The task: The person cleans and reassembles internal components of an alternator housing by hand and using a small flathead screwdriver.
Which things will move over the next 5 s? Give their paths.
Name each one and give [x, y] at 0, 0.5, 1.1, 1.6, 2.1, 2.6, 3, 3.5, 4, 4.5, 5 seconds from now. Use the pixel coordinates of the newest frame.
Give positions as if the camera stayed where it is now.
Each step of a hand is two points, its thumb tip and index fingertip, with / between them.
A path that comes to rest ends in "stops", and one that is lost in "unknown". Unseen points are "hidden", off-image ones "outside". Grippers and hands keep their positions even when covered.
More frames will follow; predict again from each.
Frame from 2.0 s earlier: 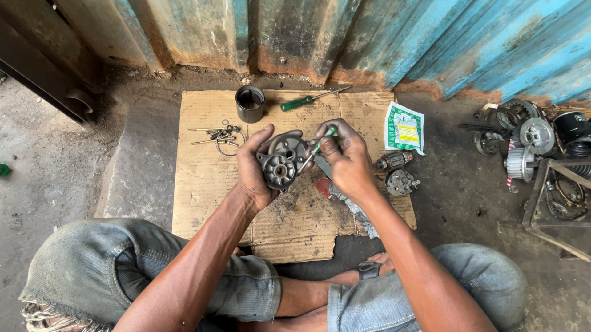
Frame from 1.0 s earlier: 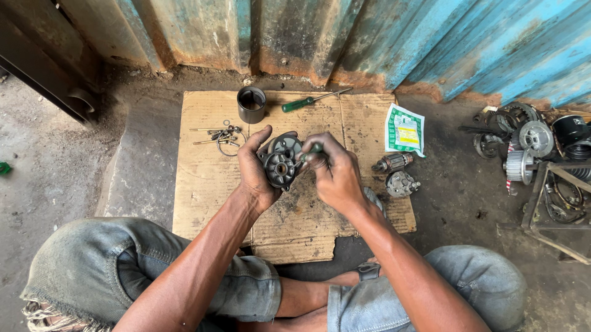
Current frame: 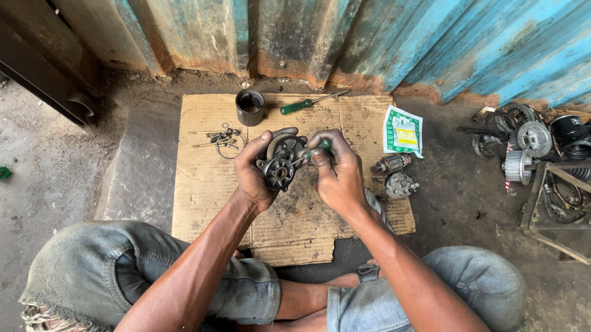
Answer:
round metal housing: [282, 163] [280, 160] [280, 161] [270, 159] [274, 161] [276, 166] [276, 170] [275, 170] [284, 171] [291, 171] [298, 171]
small green-handled screwdriver: [313, 152] [320, 154] [315, 156] [332, 151] [374, 187] hidden hidden hidden [349, 214] [343, 243] [343, 243]
left hand: [266, 133]/[296, 130] [261, 137]/[290, 124] [264, 136]/[291, 125] [251, 131]/[277, 128] [256, 133]/[283, 136] [259, 136]/[286, 140] [261, 139]/[287, 144] [259, 139]/[286, 143] [270, 141]/[303, 140] [287, 150]/[304, 151] [298, 183]/[311, 154]
right hand: [314, 152]/[308, 145] [329, 148]/[325, 147] [327, 150]/[322, 149] [342, 140]/[338, 144] [361, 197]/[367, 191] [377, 213]/[356, 199] [385, 208]/[358, 202] [380, 226]/[367, 217] [342, 236]/[357, 223] [345, 185]/[345, 181] [350, 187]/[354, 162]

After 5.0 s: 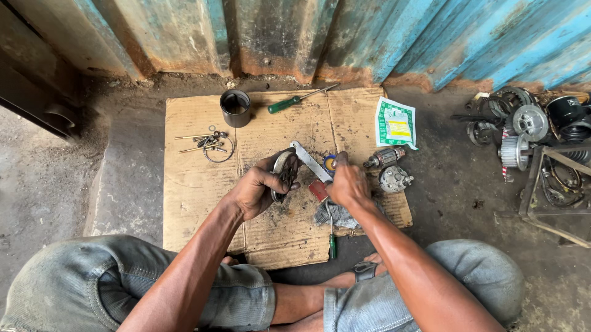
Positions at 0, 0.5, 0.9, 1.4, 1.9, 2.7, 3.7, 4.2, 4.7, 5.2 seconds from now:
flat metal saw blade: [311, 162] [315, 170] [315, 170] [315, 170] [315, 170] [319, 171] [328, 206] [344, 214] [361, 223] [355, 140]
left hand: [284, 187]/[297, 156] [284, 183]/[296, 157] [285, 182]/[295, 162] [283, 184]/[294, 161] [283, 199]/[295, 149] [283, 194]/[294, 150] [281, 193]/[297, 152] [281, 195]/[297, 153] [286, 204]/[295, 144] [296, 200]/[296, 141]
right hand: [340, 186]/[344, 160] [340, 191]/[343, 165] [350, 221]/[345, 203] [338, 217]/[339, 199] [329, 209]/[345, 201] [339, 185]/[345, 183] [341, 216]/[337, 193] [342, 211]/[330, 198] [355, 223]/[348, 198] [355, 138]/[351, 137]

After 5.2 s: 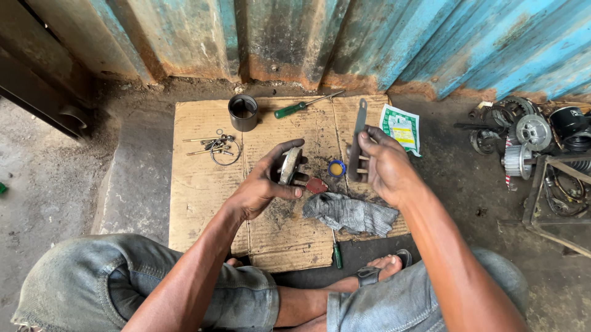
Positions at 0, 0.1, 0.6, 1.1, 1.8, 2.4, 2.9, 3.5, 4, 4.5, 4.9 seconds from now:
round metal housing: [290, 166] [293, 168] [295, 176] [294, 182] [293, 181] [293, 183] [289, 178] [297, 194] stops
flat metal saw blade: [357, 138] [350, 131] [343, 126] [342, 126] [343, 126] [343, 126] [320, 142] [325, 137] [319, 140] stops
left hand: [300, 198]/[300, 141] [299, 185]/[304, 144] [269, 135]/[314, 155] [261, 133]/[319, 158] [259, 134]/[316, 161] [259, 134]/[317, 160] [256, 134]/[311, 156] [281, 140]/[317, 181] [285, 141]/[317, 175] [288, 144]/[320, 187] [287, 144]/[315, 176]
right hand: [358, 139]/[354, 138] [351, 135]/[351, 124] [333, 137]/[340, 127] [326, 138]/[332, 128] [324, 139]/[332, 127] [324, 139]/[331, 129] [315, 154]/[316, 143] [310, 154]/[314, 141] [308, 157]/[310, 145] [307, 168]/[307, 149] [308, 165]/[309, 145]

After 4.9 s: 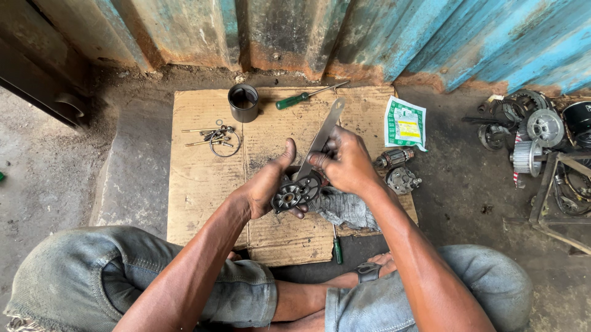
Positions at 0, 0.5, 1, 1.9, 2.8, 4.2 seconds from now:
round metal housing: [295, 193] [295, 193] [289, 183] [281, 176] [284, 179] [261, 149]
flat metal saw blade: [320, 139] [315, 143] [325, 134] [333, 135] [320, 145] [304, 159]
dark gasket with cutouts: hidden hidden hidden [285, 173] [285, 177] [263, 141]
left hand: [288, 138]/[317, 172] [294, 144]/[317, 173] [278, 134]/[314, 168] [259, 127]/[305, 157] [267, 130]/[309, 160] [228, 124]/[262, 119]
right hand: [310, 160]/[312, 139] [306, 164]/[307, 141] [313, 163]/[319, 147] [317, 155]/[319, 148] [311, 165]/[315, 157] [302, 159]/[299, 164]

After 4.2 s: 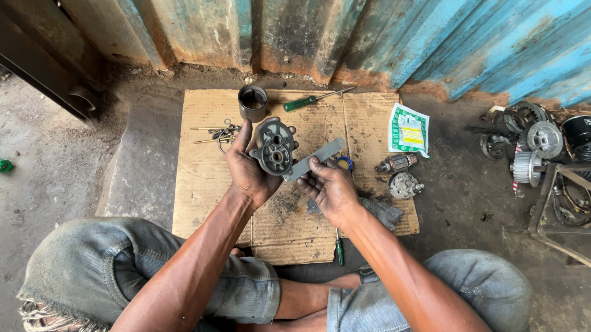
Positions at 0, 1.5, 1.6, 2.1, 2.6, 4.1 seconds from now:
round metal housing: [274, 148] [286, 163] [285, 166] [290, 176] [296, 179] [302, 169]
flat metal saw blade: [315, 160] [404, 136] [391, 125] [328, 138] [338, 133] [338, 135]
dark gasket with cutouts: [275, 140] [349, 116] stops
left hand: [243, 122]/[277, 119] [245, 122]/[305, 129] [245, 122]/[307, 136] [264, 129]/[310, 149] [276, 132]/[313, 153] [300, 178]/[301, 158]
right hand: [313, 160]/[310, 163] [391, 124]/[391, 126] [376, 127]/[380, 120] [307, 152]/[312, 146] [316, 150]/[319, 148] [319, 154]/[320, 154]

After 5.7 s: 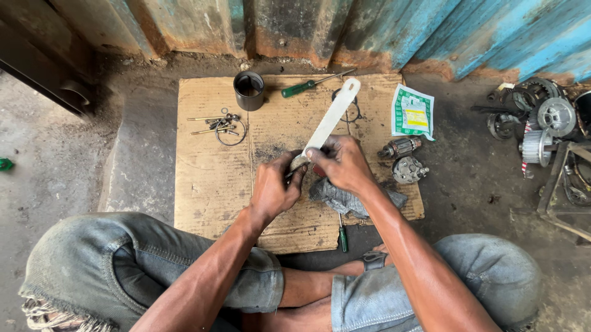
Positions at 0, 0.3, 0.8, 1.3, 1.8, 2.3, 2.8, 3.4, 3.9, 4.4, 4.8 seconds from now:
flat metal saw blade: [331, 117] [344, 116] [337, 121] [342, 117] [338, 117] [334, 120] [337, 119] [342, 120] [349, 116] [344, 119] [332, 128]

